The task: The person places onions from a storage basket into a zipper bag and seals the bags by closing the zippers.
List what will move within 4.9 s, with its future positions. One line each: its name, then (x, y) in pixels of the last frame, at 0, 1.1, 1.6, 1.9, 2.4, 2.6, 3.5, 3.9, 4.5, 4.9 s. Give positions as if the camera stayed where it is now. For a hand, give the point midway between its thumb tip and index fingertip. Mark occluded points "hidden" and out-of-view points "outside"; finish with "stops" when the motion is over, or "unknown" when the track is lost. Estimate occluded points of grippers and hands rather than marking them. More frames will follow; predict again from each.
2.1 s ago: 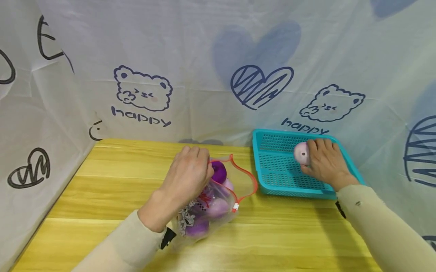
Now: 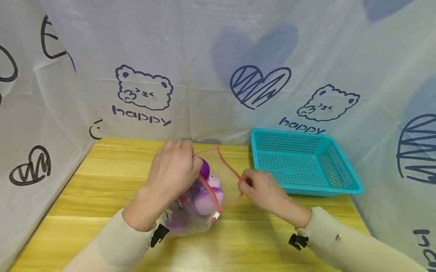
pale purple onion: (211, 184) (207, 175) (195, 185) (191, 189) (193, 187) hidden hidden hidden hidden hidden
clear printed zipper bag with red seal: (202, 196) (217, 190) (210, 197) stops
left hand: (190, 159) (182, 155) (166, 172) (164, 176) (167, 176) (166, 170) (164, 172) (163, 172) (159, 172) (160, 171)

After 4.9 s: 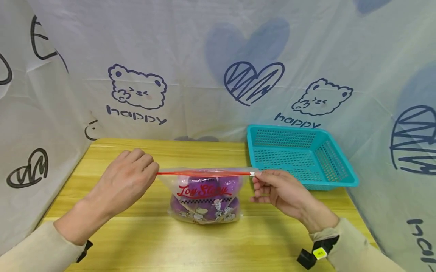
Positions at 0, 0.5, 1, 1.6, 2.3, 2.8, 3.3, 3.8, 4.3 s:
left hand: (154, 169) (153, 168) (187, 176) (246, 183) (250, 182) (238, 171) (244, 173) (240, 168) (233, 165)
right hand: (251, 176) (252, 176) (250, 177) (252, 181) (251, 185) (251, 172) (248, 171) (251, 167) (248, 164)

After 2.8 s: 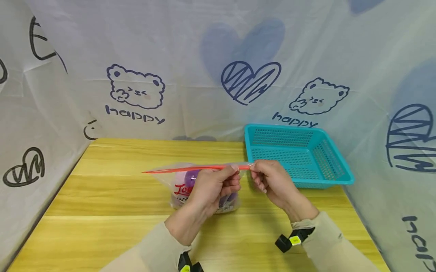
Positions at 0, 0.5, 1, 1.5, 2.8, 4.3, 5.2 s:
left hand: (235, 169) (241, 172) (237, 166) (230, 164) (228, 164) (213, 165) (197, 163)
right hand: (248, 171) (245, 170) (248, 166) (246, 162) (253, 164) (255, 165) (258, 165)

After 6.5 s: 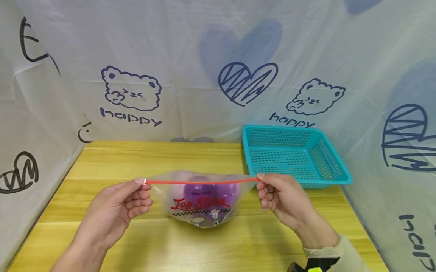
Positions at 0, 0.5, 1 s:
left hand: (150, 179) (156, 165) (165, 163)
right hand: (255, 177) (237, 160) (229, 162)

